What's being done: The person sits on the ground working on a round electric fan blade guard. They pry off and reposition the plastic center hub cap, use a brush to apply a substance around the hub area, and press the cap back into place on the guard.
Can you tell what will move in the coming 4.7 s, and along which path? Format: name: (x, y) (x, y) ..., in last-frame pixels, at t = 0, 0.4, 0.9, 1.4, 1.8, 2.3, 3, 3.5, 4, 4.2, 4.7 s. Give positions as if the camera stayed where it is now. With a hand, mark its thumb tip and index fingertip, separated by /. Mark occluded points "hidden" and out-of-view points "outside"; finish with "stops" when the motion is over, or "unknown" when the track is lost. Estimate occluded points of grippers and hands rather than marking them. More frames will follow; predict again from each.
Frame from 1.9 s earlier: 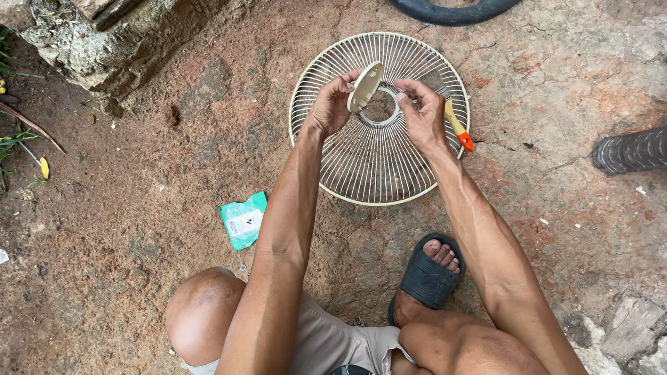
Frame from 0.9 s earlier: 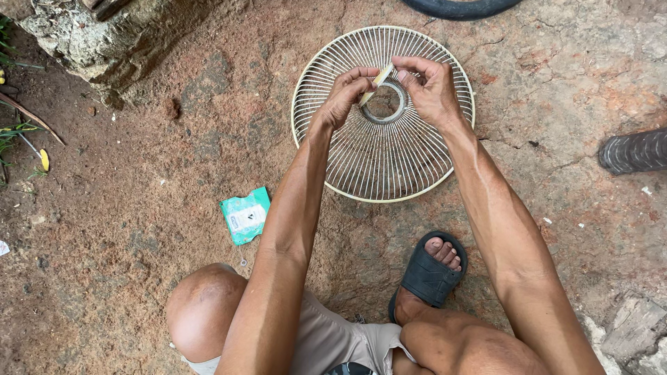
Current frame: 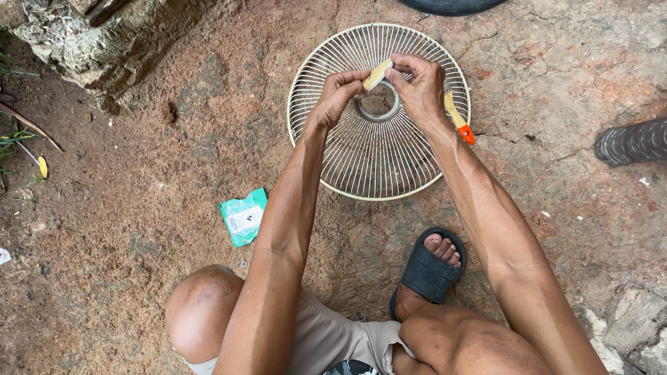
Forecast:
round cream plastic hub cap: (377, 75) (374, 79) (367, 80) (369, 84) (367, 84) (372, 86) (377, 95) stops
left hand: (365, 88)/(372, 74) (364, 86)/(372, 76) (361, 73)/(367, 78) (363, 80)/(369, 79) (361, 83)/(366, 79) (367, 89)/(369, 85) (367, 108)/(364, 93) (368, 110)/(365, 91) (367, 110)/(361, 89) (363, 108)/(356, 88) (358, 104)/(359, 89)
right hand: (385, 70)/(388, 55) (384, 74)/(384, 61) (371, 71)/(373, 63) (373, 76)/(374, 64) (368, 75)/(370, 65) (381, 86)/(380, 75) (384, 105)/(387, 95) (383, 110)/(388, 97) (379, 112)/(386, 89) (378, 114)/(385, 90) (370, 122)/(383, 87)

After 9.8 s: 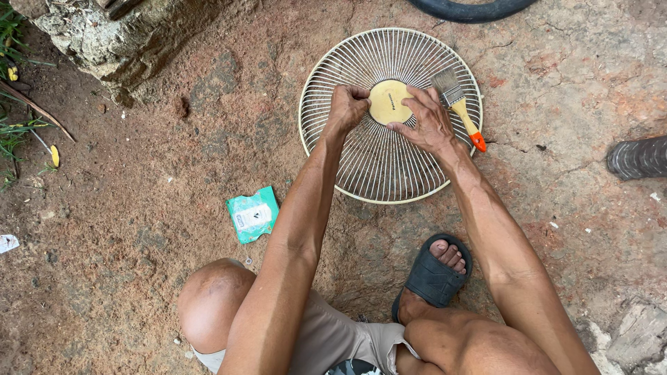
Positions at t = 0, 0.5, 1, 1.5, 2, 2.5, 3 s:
right hand: (381, 130)/(399, 100) (379, 128)/(398, 94) (375, 127)/(397, 95) (371, 125)/(398, 89) (376, 130)/(399, 89) stops

